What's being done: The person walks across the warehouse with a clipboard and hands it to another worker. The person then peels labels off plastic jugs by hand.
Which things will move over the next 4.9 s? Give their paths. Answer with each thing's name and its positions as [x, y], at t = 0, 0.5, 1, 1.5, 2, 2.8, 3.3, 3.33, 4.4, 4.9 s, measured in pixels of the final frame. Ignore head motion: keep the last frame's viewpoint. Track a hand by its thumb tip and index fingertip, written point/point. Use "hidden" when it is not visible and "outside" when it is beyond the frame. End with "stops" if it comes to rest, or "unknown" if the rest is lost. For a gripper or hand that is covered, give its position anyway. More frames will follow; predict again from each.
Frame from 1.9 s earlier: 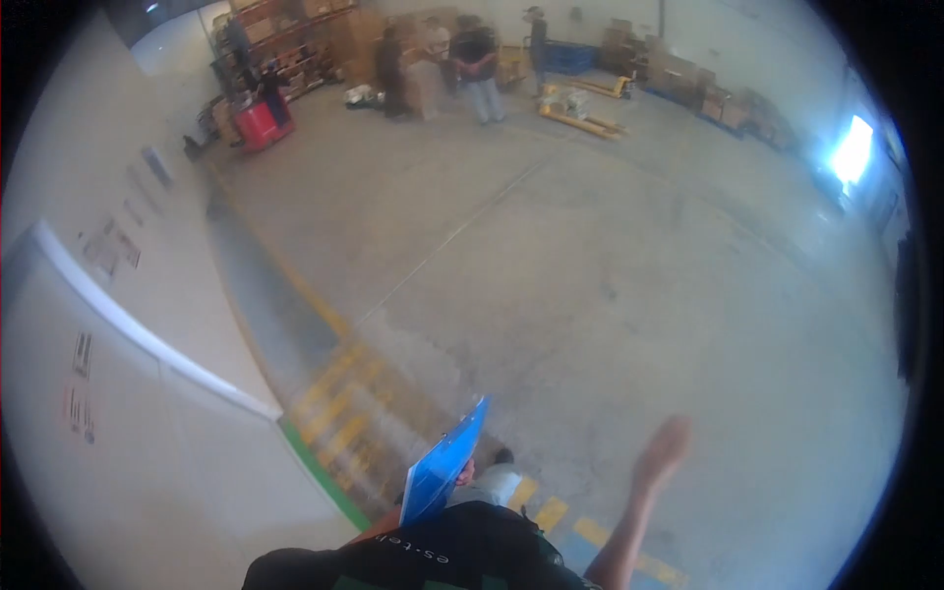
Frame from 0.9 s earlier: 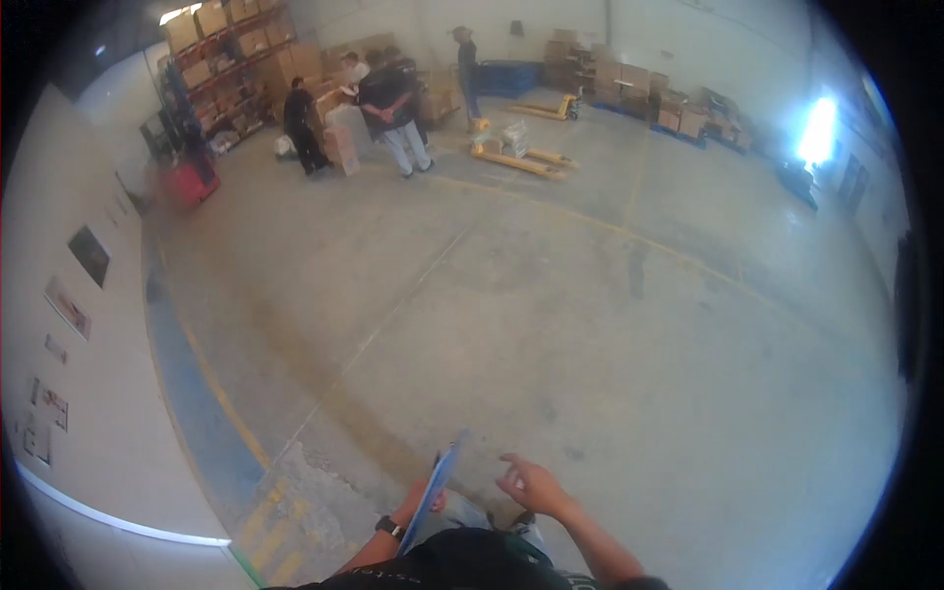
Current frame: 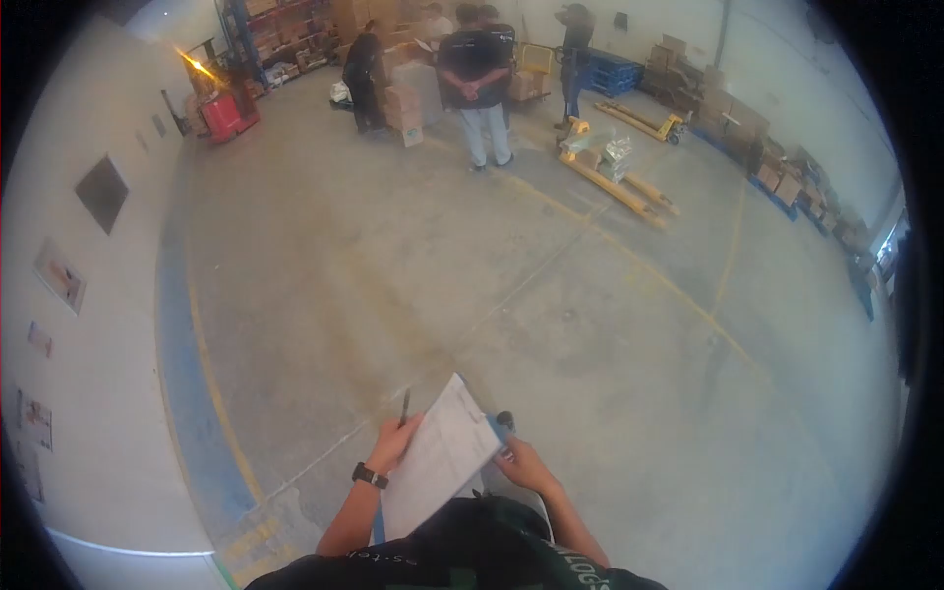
blue clipboard with paper: [440, 457] [380, 366] [345, 266] [329, 201] [302, 183] [302, 136] [290, 140] [291, 137] [300, 99] [300, 74]
black pen: [404, 409] [336, 350] [318, 249] [312, 193] [291, 179] [294, 137] [283, 138] [284, 135] [289, 98] [299, 68]
left hand: [418, 416]/[419, 431] [351, 350]/[354, 368] [327, 247]/[326, 265] [317, 192]/[313, 204] [295, 177]/[298, 185] [298, 135]/[297, 142] [285, 135]/[286, 142] [286, 133]/[286, 139] [293, 98]/[289, 100] [302, 70]/[299, 71]
right hand: [489, 456]/[494, 439] [404, 299]/[401, 294] [370, 250]/[369, 244] [350, 183]/[351, 184] [317, 155]/[320, 156] [315, 124]/[316, 126] [331, 138]/[336, 141] [332, 138]/[337, 141] [297, 49]/[294, 49] [301, 63]/[305, 66]

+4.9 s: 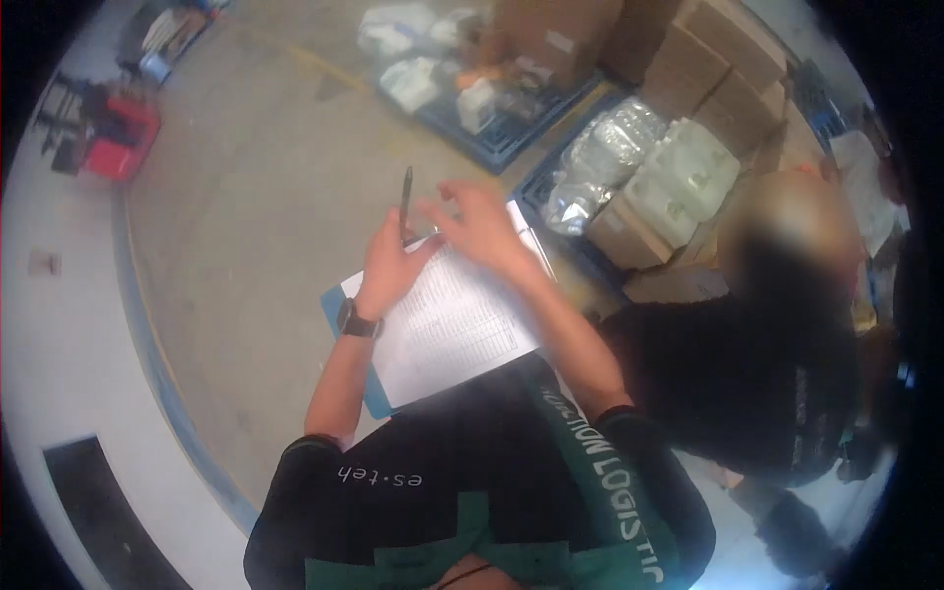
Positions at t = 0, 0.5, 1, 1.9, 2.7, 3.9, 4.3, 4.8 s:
blue clipboard with paper: [443, 317] [486, 231] [481, 131] [498, 115] [494, 107] [503, 98] [504, 101] [566, 101]
black pen: [406, 201] [642, 37] [611, 279] hidden hidden hidden hidden hidden
left hand: [438, 246]/[408, 230] [460, 141]/[444, 138] [476, 77]/[469, 82] [482, 70]/[479, 79] [470, 65]/[470, 75] [477, 52]/[475, 62] [482, 56]/[479, 64] [542, 43]/[537, 46]
right hand: [426, 212]/[444, 200] [627, 25]/[610, 35] [609, 270]/[599, 278] [498, 288]/[498, 298] [492, 301]/[501, 309] [549, 220]/[557, 231] [548, 213]/[556, 222] [594, 131]/[591, 138]

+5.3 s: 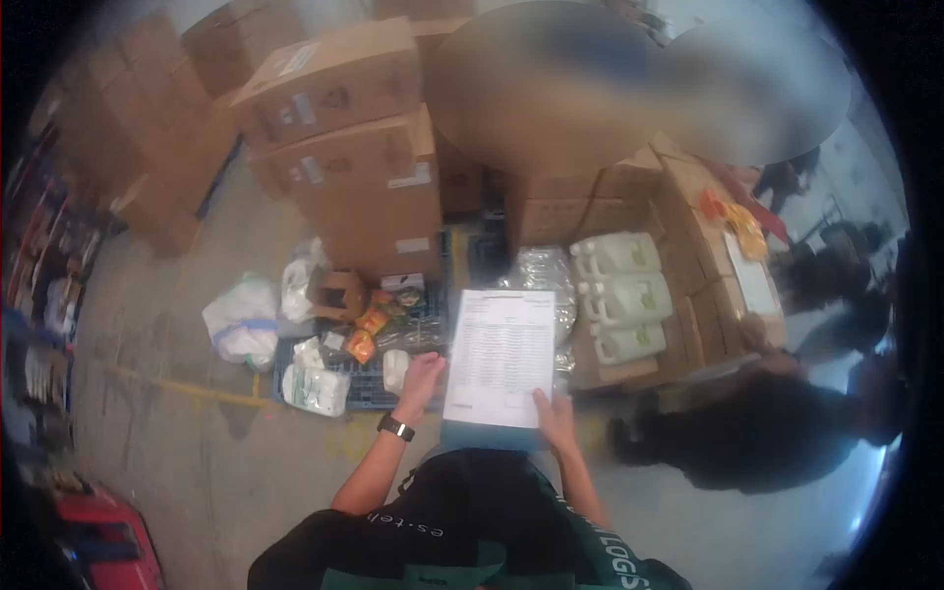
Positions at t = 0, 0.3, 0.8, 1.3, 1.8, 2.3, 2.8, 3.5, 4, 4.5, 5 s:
blue clipboard with paper: [501, 366] [521, 352] [590, 306] [619, 81] [576, 91] [579, 99] stops
left hand: [441, 361]/[438, 357] [415, 414]/[414, 412] [493, 415]/[491, 414] [462, 412]/[460, 413] [445, 433]/[443, 446] [440, 395]/[445, 419] [454, 405]/[452, 431] [461, 408]/[467, 428] [447, 446]/[458, 452] [449, 420]/[458, 430] [443, 431]/[430, 413]
right hand: [538, 391]/[537, 387] [563, 369]/[556, 366] [618, 328]/[611, 331] [628, 108]/[621, 112] [596, 114]/[589, 121] [572, 445]/[573, 451] [573, 470]/[573, 476] [573, 478]/[573, 485] [578, 474]/[578, 481] [591, 483]/[590, 490] [590, 474]/[583, 483]

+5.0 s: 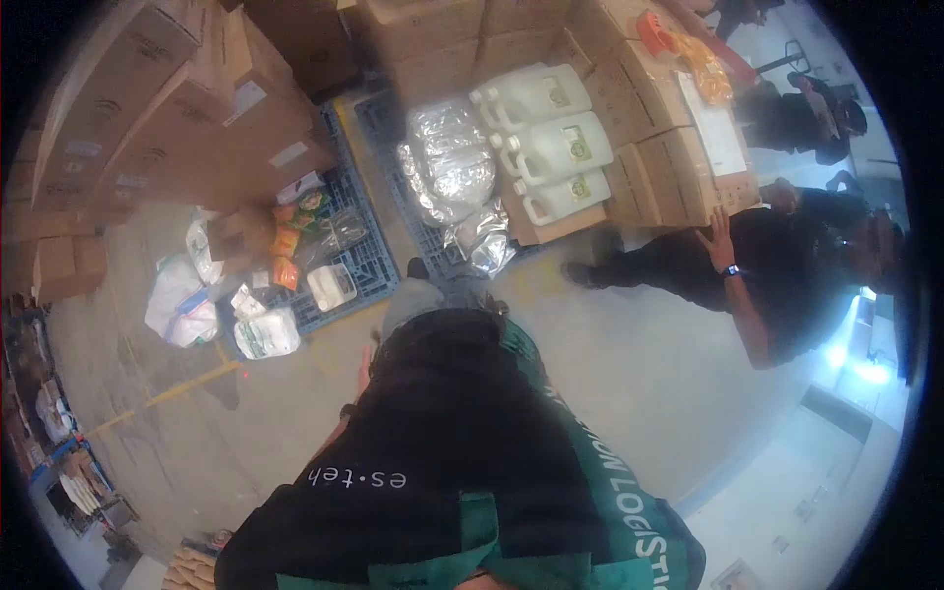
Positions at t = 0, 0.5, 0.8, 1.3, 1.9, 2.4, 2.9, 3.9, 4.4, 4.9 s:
left hand: [383, 362]/[366, 343] [455, 291]/[445, 295] [473, 281]/[465, 295] [418, 330]/[410, 337] [404, 306]/[401, 320] [454, 258]/[448, 257] [434, 273]/[429, 275] [409, 271]/[405, 275] [449, 236]/[447, 236] [543, 169]/[553, 144]
right hand: [542, 370]/[538, 376] [469, 272]/[466, 270] [460, 302]/[458, 304] [456, 308]/[447, 313] [472, 290]/[470, 296] [574, 157]/[580, 149] [582, 130]/[581, 127] [581, 133]/[580, 128] [582, 131]/[581, 129] [584, 142]/[581, 135]

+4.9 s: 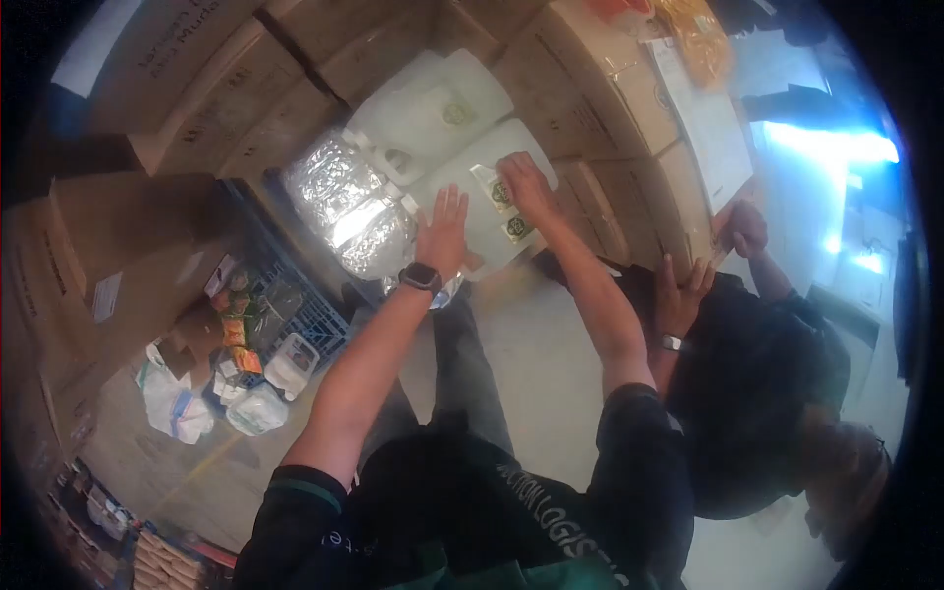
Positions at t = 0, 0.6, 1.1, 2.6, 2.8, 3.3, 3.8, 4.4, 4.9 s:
translucent white plastic jug: [484, 180] [484, 180] [484, 180] [472, 182] [472, 183] [480, 184] [481, 185] [476, 201] [445, 266]
green and gold jug label: [496, 187] [535, 213] [485, 279] hidden hidden hidden hidden hidden hidden
left hand: [457, 239]/[463, 196] [458, 233]/[464, 192] [481, 277]/[481, 275] [424, 230]/[408, 233] [417, 212]/[409, 214] [422, 199]/[426, 205] [418, 201]/[426, 207] [414, 217]/[424, 225] [382, 294]/[390, 293]
right hand: [508, 179]/[502, 169] [548, 232]/[546, 224] [503, 281]/[510, 265] [529, 236]/[538, 234] [526, 236]/[537, 233] [528, 233]/[537, 231] [536, 232]/[538, 233] [546, 223]/[549, 221] [437, 327]/[457, 299]

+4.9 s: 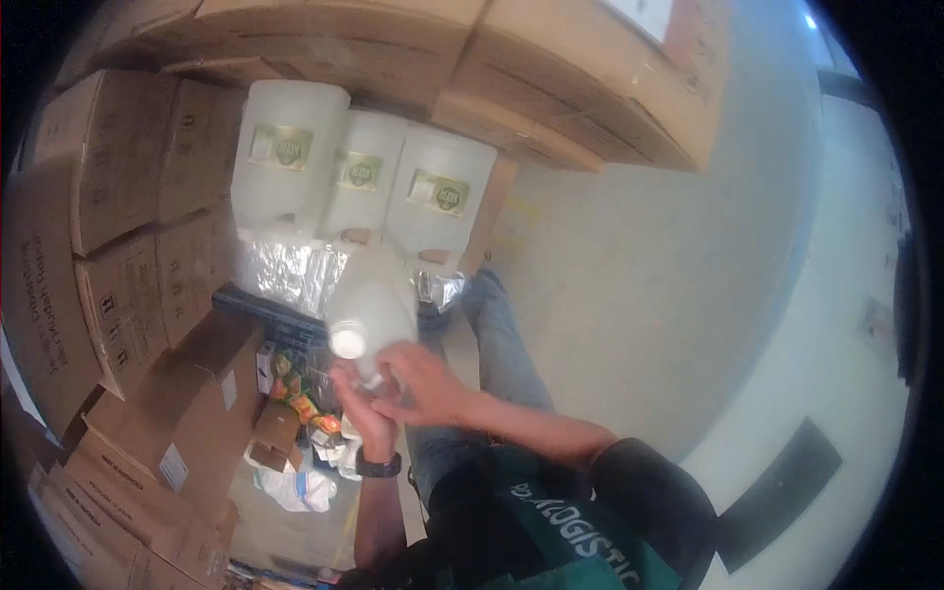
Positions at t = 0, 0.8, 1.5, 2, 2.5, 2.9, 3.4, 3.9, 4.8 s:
translucent white plastic jug: [373, 310] [485, 368] [525, 240] [515, 250] stops
green and gold jug label: hidden hidden [418, 308] [413, 177] [416, 176] [423, 178] [415, 178] [388, 197] hidden
left hand: [326, 378]/[345, 362] [490, 424]/[497, 409] [430, 298]/[427, 295] [424, 178]/[420, 169] [421, 178]/[418, 170] [424, 180]/[421, 171] [421, 180]/[418, 171] [398, 193]/[390, 182] [409, 215]/[391, 200]
right hand: [389, 386]/[388, 351] [494, 376]/[509, 364] [530, 247]/[542, 245] [465, 167]/[467, 157] [444, 145]/[449, 140] [444, 146]/[450, 143] [447, 146]/[452, 144] [445, 147]/[450, 144] [428, 170]/[423, 164]

